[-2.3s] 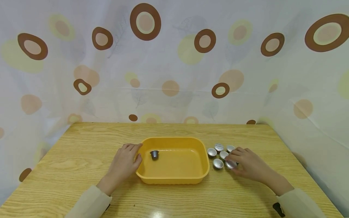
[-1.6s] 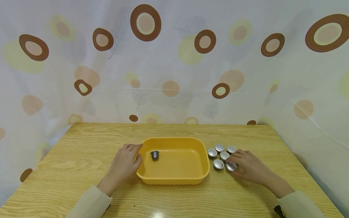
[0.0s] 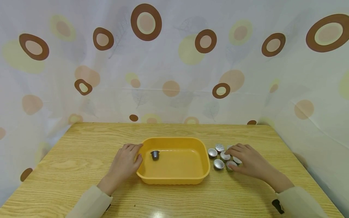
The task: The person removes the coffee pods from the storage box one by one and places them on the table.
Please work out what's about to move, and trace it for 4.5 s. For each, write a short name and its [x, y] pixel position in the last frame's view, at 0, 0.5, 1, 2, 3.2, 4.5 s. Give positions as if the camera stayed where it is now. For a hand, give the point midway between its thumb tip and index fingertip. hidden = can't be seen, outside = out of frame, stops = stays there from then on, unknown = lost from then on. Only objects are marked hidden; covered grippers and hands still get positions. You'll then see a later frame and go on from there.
right hand: [228, 158] [220, 155] [213, 151] [192, 150] [173, 152] [162, 155]

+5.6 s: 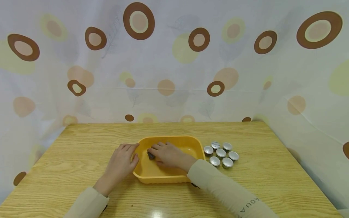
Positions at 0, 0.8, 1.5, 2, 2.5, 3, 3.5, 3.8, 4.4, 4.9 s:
dark coffee pod with silver lid: [151, 155] [153, 158] [156, 161] [157, 162] [159, 161] [163, 158] [172, 156] [178, 154] [191, 146] [204, 141]
right hand: [157, 154] [158, 157] [160, 158] [161, 159] [163, 159] [167, 157] [175, 156] [179, 153] [192, 146] [204, 141]

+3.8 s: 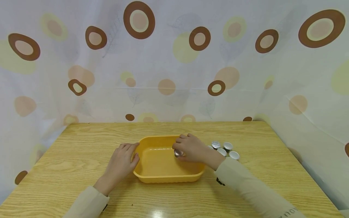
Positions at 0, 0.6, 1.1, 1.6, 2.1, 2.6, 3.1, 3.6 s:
dark coffee pod with silver lid: [178, 153] [191, 146] [205, 140] [218, 142] [229, 145] [239, 145] [241, 148] hidden
right hand: [180, 152] [192, 146] [204, 140] [217, 142] [228, 144] [236, 145] [239, 148] unknown

